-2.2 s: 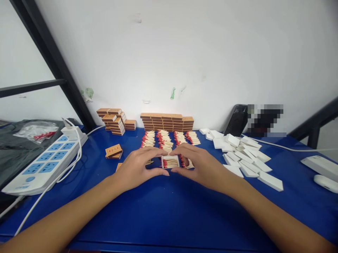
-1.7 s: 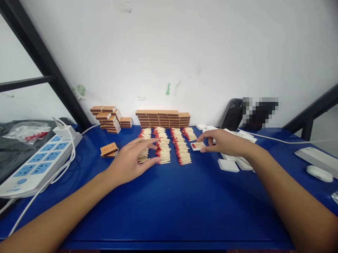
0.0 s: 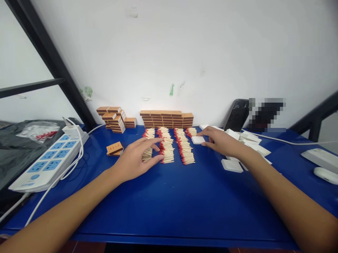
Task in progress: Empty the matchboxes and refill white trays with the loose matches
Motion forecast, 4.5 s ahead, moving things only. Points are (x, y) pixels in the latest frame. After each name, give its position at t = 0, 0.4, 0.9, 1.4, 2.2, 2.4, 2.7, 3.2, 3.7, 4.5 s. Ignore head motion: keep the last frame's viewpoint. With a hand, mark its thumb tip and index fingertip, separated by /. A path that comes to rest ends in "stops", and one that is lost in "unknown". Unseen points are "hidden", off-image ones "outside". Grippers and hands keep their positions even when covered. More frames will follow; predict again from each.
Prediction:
white match tray: (198, 140) (198, 140) (200, 138) (218, 136) hidden hidden hidden hidden hidden hidden
orange matchbox sleeve: (115, 148) (115, 148) (115, 148) (115, 148) hidden hidden hidden (114, 148) (115, 147) (163, 155)
left hand: (162, 156)/(163, 139) (161, 156)/(163, 139) (161, 156)/(163, 140) (161, 156)/(163, 141) (139, 134)/(140, 130) (139, 135)/(137, 131) (135, 145)/(130, 132) (124, 150)/(118, 138) (129, 138)/(121, 132) (166, 161)/(164, 146)
right hand: (202, 142)/(196, 137) (202, 143)/(199, 137) (204, 140)/(201, 135) (216, 140)/(213, 133) (207, 146)/(205, 143) (201, 145)/(201, 143) (198, 141)/(200, 142) (198, 139)/(199, 141) (199, 140)/(199, 138) (171, 153)/(172, 146)

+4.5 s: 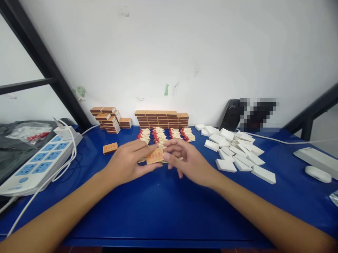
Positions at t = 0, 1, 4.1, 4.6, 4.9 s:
orange matchbox sleeve: (155, 156) (174, 137) (182, 112) stops
white match tray: hidden (151, 146) (158, 176) stops
left hand: (159, 163)/(157, 147) (154, 153)/(150, 141) (10, 212)/(11, 187) (138, 185)/(143, 180) (137, 157)/(129, 155)
right hand: (163, 154)/(165, 147) (177, 136)/(181, 141) (192, 131)/(199, 140) (180, 149)/(187, 154) (163, 180)/(163, 168)

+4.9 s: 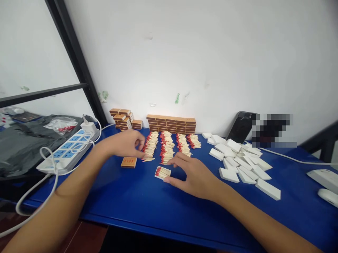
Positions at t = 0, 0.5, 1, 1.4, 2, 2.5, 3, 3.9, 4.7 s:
orange matchbox sleeve: (129, 162) (141, 151) (175, 150) (174, 152) (169, 153) (171, 150) (174, 148) (178, 149) (216, 137)
left hand: (146, 155)/(140, 152) (142, 159)/(140, 155) (172, 158)/(171, 146) (172, 159)/(172, 148) (173, 160)/(173, 147) (172, 158)/(171, 145) (172, 156)/(170, 144) (174, 159)/(172, 145) (169, 162)/(165, 149)
right hand: (167, 177)/(168, 168) (176, 157)/(177, 160) (180, 146)/(182, 152) (176, 152)/(181, 154) (174, 155)/(178, 154) (177, 152)/(178, 149) (179, 150)/(181, 148) (181, 147)/(180, 154) (219, 133)/(220, 134)

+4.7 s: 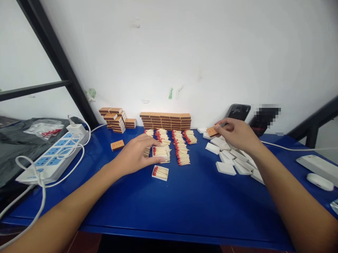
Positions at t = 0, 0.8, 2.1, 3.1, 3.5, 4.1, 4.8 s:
orange matchbox sleeve: (212, 131) (200, 155) (213, 158) (213, 158) (213, 158) (208, 159) (188, 134)
white match tray: (161, 152) (162, 166) (160, 171) stops
orange matchbox sleeve: (117, 145) (117, 145) (168, 147) (207, 136) (211, 154) (208, 155) (189, 132)
white match tray: hidden hidden hidden (158, 148) (142, 165) (139, 170) (136, 173)
left hand: (166, 162)/(161, 148) (166, 178)/(166, 163) (164, 154)/(163, 143) (159, 154)/(156, 144) (142, 170)/(140, 164) (136, 179)/(133, 171) (140, 133)/(140, 135)
right hand: (214, 128)/(215, 128) (198, 149)/(205, 151) (175, 152)/(178, 147) (206, 134)/(204, 129) (208, 150)/(216, 154) (204, 153)/(215, 157) (187, 139)/(188, 134)

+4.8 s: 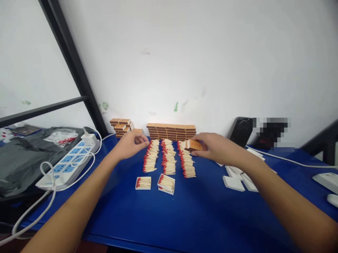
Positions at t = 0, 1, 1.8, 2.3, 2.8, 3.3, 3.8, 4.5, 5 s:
orange matchbox sleeve: (193, 148) (150, 123) (153, 122) stops
orange matchbox sleeve: (194, 144) (151, 119) (153, 119) stops
left hand: (147, 143)/(147, 145) (149, 131)/(151, 133) (152, 127)/(155, 127) (153, 127)/(155, 129) (151, 127)/(153, 127) (151, 128)/(154, 124) (151, 128)/(150, 124) (151, 130)/(153, 125) (133, 129)/(116, 121)
right hand: (192, 151)/(193, 145) (153, 123)/(152, 117) (198, 126)/(192, 134) (196, 126)/(189, 133) (197, 126)/(190, 129) (162, 125)/(159, 125) (153, 124)/(154, 124) (155, 125)/(152, 126) (196, 141)/(192, 141)

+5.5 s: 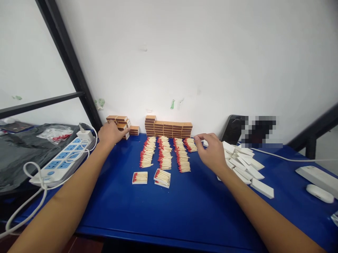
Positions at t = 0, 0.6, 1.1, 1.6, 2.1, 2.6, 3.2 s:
orange matchbox: hidden (123, 127) (130, 143) (129, 150) (129, 150) (127, 154) (127, 154)
orange matchbox: hidden hidden hidden hidden (125, 134) (126, 139) (126, 145)
left hand: (128, 128)/(113, 125) (127, 129)/(117, 129) (132, 147)/(122, 144) (140, 143)/(128, 142) (126, 152)/(125, 147) unknown

